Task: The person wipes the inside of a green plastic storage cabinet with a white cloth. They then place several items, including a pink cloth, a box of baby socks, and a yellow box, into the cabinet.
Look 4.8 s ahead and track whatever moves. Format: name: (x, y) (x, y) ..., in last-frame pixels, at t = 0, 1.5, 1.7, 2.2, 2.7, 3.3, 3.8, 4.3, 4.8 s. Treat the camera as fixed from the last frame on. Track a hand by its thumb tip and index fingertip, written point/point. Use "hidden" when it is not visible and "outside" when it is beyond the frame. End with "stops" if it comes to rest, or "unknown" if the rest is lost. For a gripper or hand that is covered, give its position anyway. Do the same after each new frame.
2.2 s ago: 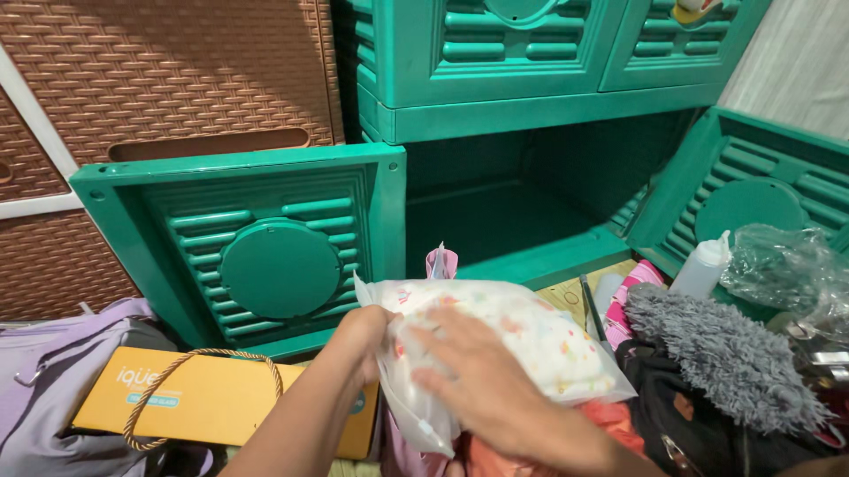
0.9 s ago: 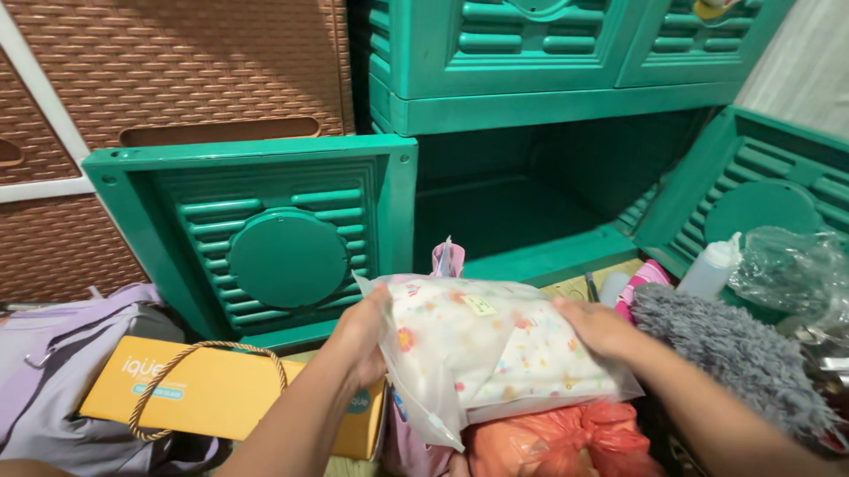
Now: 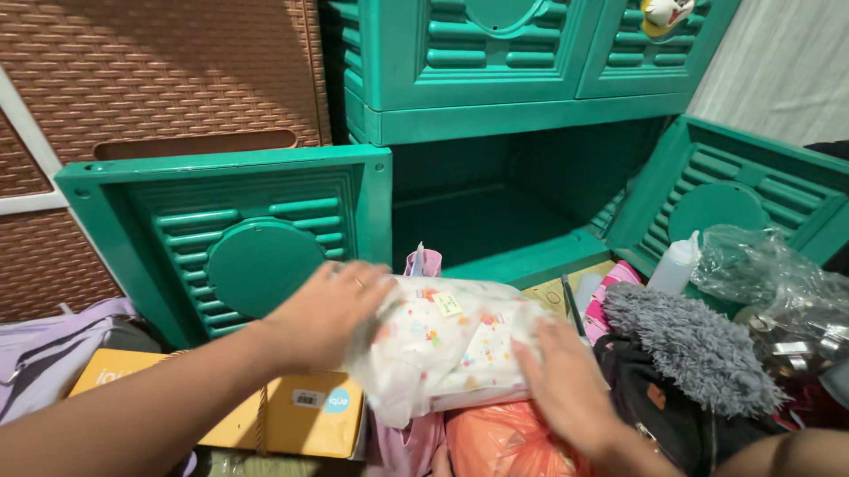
pink and floral cloth in plastic pouch: (454, 344) (484, 352) (493, 363) (470, 360) (480, 367) stops
white wiping cloth: (537, 322) (497, 275) (425, 320) (532, 302) (427, 288) (512, 290) (435, 275) (555, 301) (497, 339)
left hand: (352, 337)/(384, 285) (428, 293)/(430, 310) (416, 296)/(434, 313) (397, 281)/(409, 305) (403, 278)/(404, 306) (412, 288)/(402, 299) (409, 290)/(396, 302) (411, 297)/(399, 308) (414, 309)/(408, 310)
right hand: (517, 349)/(533, 326) (492, 308)/(494, 306) (440, 357)/(446, 346) (519, 335)/(543, 321) (446, 327)/(442, 295) (522, 290)/(526, 305) (428, 295)/(429, 272) (542, 317)/(555, 315) (489, 350)/(488, 335)

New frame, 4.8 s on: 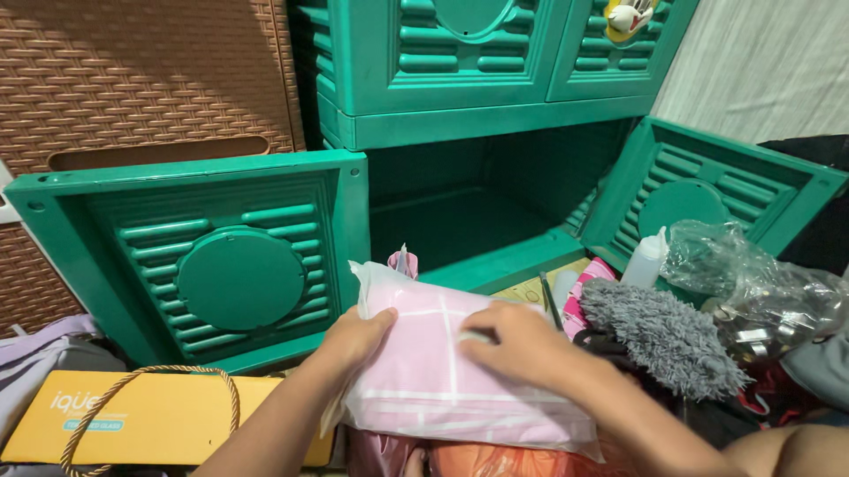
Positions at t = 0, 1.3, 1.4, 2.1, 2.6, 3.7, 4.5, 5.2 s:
white wiping cloth: (475, 337) (546, 367) stops
colorful toy box: hidden hidden hidden hidden (610, 243) (500, 226) (416, 213) (394, 228)
left hand: (391, 310)/(386, 312) (434, 263)/(417, 218) (429, 261)/(412, 216) (522, 231)/(504, 221) (470, 193)/(505, 224) (469, 199)/(452, 220) (418, 253)/(397, 223) (413, 252)/(395, 224)
right hand: (466, 347)/(466, 332) outside outside unknown

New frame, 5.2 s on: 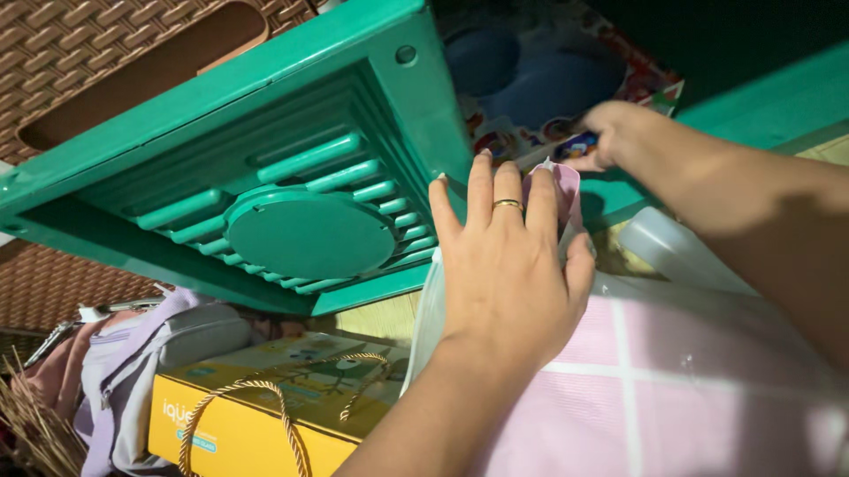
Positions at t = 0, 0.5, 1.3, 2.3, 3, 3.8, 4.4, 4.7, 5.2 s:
white wiping cloth: outside outside outside (721, 330) outside (508, 396) (611, 205) (680, 301) outside
yellow animal-print gift box: (272, 404) (272, 404) (272, 404) (288, 415) (57, 377) (629, 410) (618, 437) (603, 410) (615, 436)
left hand: (581, 240)/(538, 173) (593, 242)/(553, 181) (531, 291)/(463, 240) outside/(325, 423) unknown
right hand: (564, 130)/(560, 141) (613, 117)/(618, 147) outside (732, 413)/(689, 365) outside outside (506, 410)/(558, 245) outside/(573, 367) outside

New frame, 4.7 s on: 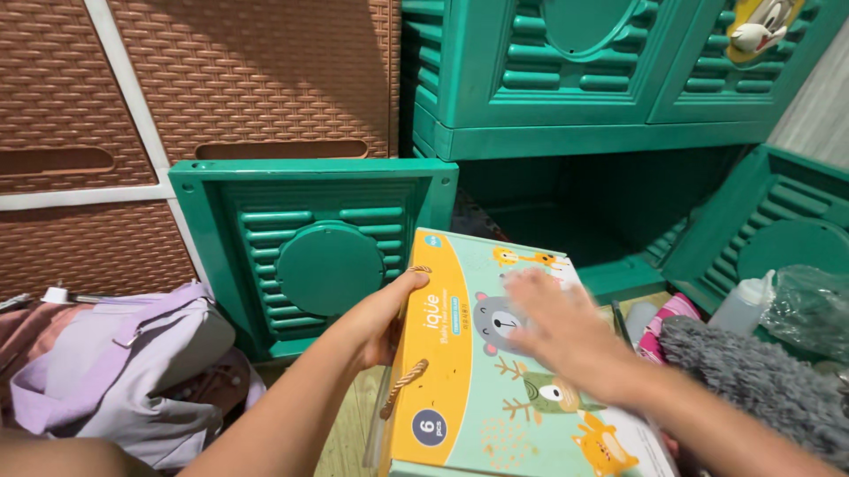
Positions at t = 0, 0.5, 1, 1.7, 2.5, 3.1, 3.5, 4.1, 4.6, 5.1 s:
white wiping cloth: (541, 281) (489, 346) (452, 251) (430, 335) (520, 310) (472, 327) (523, 249) (633, 218) (752, 185) (716, 207)
yellow animal-print gift box: (511, 358) (515, 363) (518, 371) (499, 365) (513, 363) (522, 372) (534, 379) (558, 374) (577, 215) (581, 267)
left hand: (426, 275)/(446, 298) (436, 283)/(457, 299) (445, 300)/(455, 314) (415, 260)/(450, 297) (436, 275)/(451, 307) (448, 280)/(444, 307) (457, 286)/(401, 276) (506, 285)/(432, 261) (572, 160)/(482, 55) (562, 236)/(487, 162)
right hand: (512, 339)/(508, 284) (465, 427)/(446, 339) (443, 294)/(446, 251) (444, 400)/(428, 328) (483, 365)/(473, 310) (482, 386)/(466, 320) (497, 285)/(509, 245) (639, 274)/(631, 274) (809, 115)/(760, 134) (727, 124)/(703, 122)

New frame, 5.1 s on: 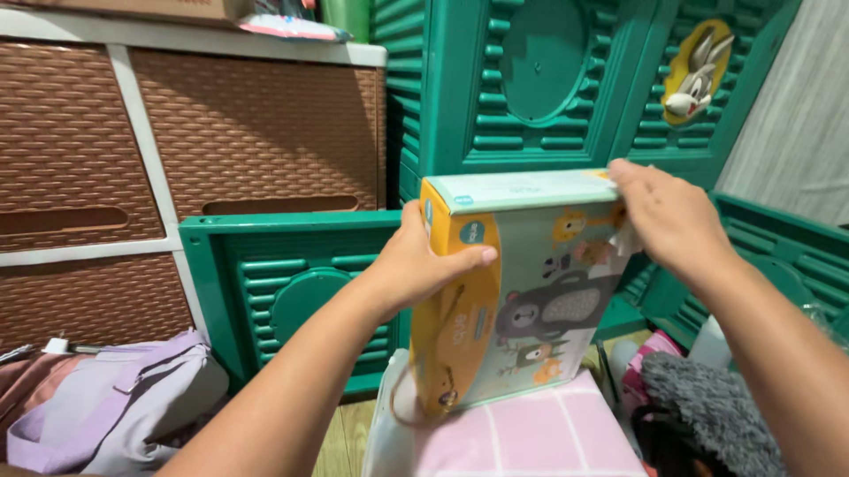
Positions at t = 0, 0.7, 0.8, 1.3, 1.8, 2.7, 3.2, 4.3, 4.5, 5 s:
white wiping cloth: (626, 236) (601, 189) (603, 195) (591, 222) (580, 250) (449, 251) (531, 246) (641, 295) (648, 269) (610, 187)
yellow animal-print gift box: (520, 289) (512, 294) (509, 292) (509, 297) (484, 293) (551, 330) (528, 338) (515, 331) (507, 323) (578, 275)
left hand: (496, 262)/(439, 205) (485, 263)/(429, 211) (486, 261)/(430, 211) (474, 264)/(426, 217) (511, 258)/(474, 142) (475, 280)/(453, 228) (453, 327)/(416, 250) (465, 310)/(433, 255) (458, 313)/(444, 265) (549, 257)/(510, 174)
right hand: (620, 172)/(608, 170) (593, 184)/(575, 174) (596, 180)/(588, 176) (500, 194)/(490, 182) (593, 195)/(555, 206) (460, 271)/(458, 224) (530, 266)/(523, 246) (603, 305)/(586, 282) (606, 293)/(588, 262) (594, 245)/(573, 153)

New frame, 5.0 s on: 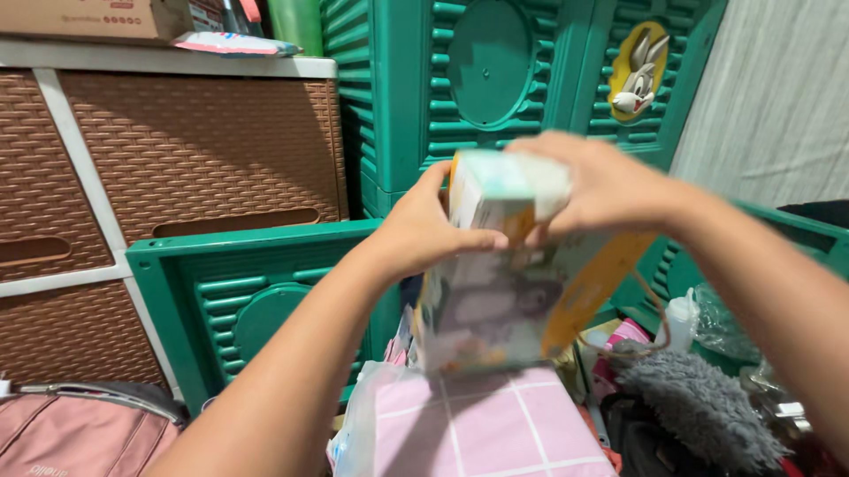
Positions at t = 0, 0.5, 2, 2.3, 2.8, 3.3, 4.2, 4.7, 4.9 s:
white wiping cloth: (547, 186) (441, 216) (581, 236) (484, 286) (454, 330) (424, 370) (474, 358) (459, 411) (536, 354)
yellow animal-print gift box: (524, 272) (515, 292) (541, 352) (529, 383) (518, 389) (521, 401) (513, 404) (524, 397) (516, 402)
left hand: (494, 256)/(457, 178) (473, 265)/(439, 200) (468, 244)/(455, 261) (460, 293)/(454, 306) (436, 301)/(435, 322) (405, 303)/(386, 319) (423, 328)/(385, 319) (463, 327)/(441, 308) (463, 330)/(440, 310)
right hand: (536, 242)/(512, 155) (469, 219)/(453, 189) (537, 238)/(555, 203) (484, 330)/(489, 271) (456, 370)/(458, 311) (413, 390)/(418, 334) (469, 405)/(466, 348) (460, 447)/(459, 375) (517, 398)/(524, 340)

